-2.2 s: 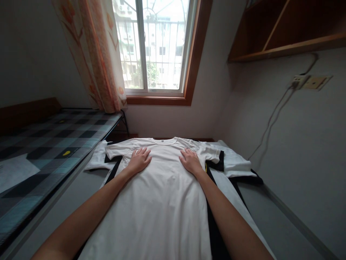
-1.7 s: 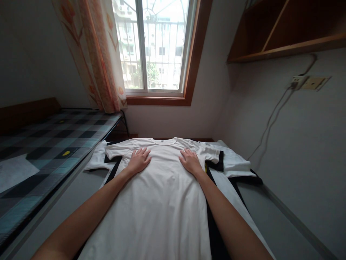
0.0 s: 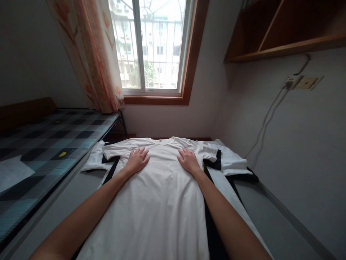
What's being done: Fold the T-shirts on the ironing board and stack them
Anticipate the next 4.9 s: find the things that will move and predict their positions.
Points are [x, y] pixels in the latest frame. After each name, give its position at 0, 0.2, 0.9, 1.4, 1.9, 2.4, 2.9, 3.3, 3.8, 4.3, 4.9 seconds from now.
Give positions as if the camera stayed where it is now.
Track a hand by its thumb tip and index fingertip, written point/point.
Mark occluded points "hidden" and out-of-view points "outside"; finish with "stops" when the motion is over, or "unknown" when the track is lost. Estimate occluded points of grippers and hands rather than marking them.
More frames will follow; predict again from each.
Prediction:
right hand: [178, 156]/[178, 151] [178, 156]/[178, 150] [178, 156]/[178, 150] [178, 156]/[178, 150] [178, 156]/[178, 150] [178, 156]/[178, 151] [194, 151]/[200, 148] [177, 157]/[178, 150] [175, 159]/[175, 153] [175, 159]/[175, 153] unknown

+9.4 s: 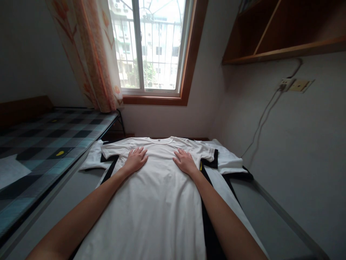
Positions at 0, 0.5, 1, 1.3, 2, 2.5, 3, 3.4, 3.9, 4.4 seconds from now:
left hand: [147, 157]/[147, 151] [147, 157]/[147, 151] [147, 157]/[147, 151] [147, 157]/[147, 151] [147, 157]/[148, 151] [147, 156]/[148, 151] [147, 156]/[148, 151] [145, 156]/[147, 153] [135, 180]/[137, 170] [128, 192]/[129, 174]

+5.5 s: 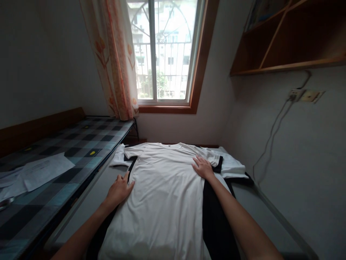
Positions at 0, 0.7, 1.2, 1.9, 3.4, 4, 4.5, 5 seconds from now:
pile of white and black T-shirts: [164, 192] [163, 192] [157, 191] [159, 191] [168, 191] [179, 200] [171, 193] [169, 194]
left hand: [133, 181]/[129, 172] [135, 179]/[136, 173] [125, 167]/[128, 162] [122, 209]/[122, 195] [122, 170]/[116, 172] [143, 158]/[138, 159] [143, 153]/[143, 146] [129, 188]/[127, 177]
right hand: [193, 164]/[193, 158] [192, 164]/[193, 158] [186, 176]/[188, 168] [189, 152]/[193, 150] [211, 159]/[216, 163] [245, 186]/[252, 194] [229, 188]/[233, 186] [226, 185]/[223, 178]

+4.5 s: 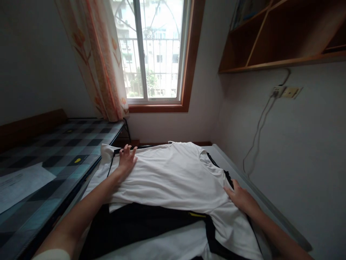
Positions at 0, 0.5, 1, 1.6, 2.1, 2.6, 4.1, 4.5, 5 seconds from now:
pile of white and black T-shirts: [168, 196] [166, 197] [166, 190] [166, 175] [168, 176] stops
left hand: [136, 157]/[135, 149] [121, 197]/[119, 184] [128, 177]/[126, 168] [132, 158]/[130, 152] [129, 170]/[130, 163] [125, 171]/[129, 171] [130, 177]/[135, 176] stops
right hand: [225, 186]/[228, 182] [222, 182]/[219, 176] [212, 169]/[210, 164] [202, 153]/[201, 150] [208, 160]/[212, 156] [209, 163]/[213, 159] stops

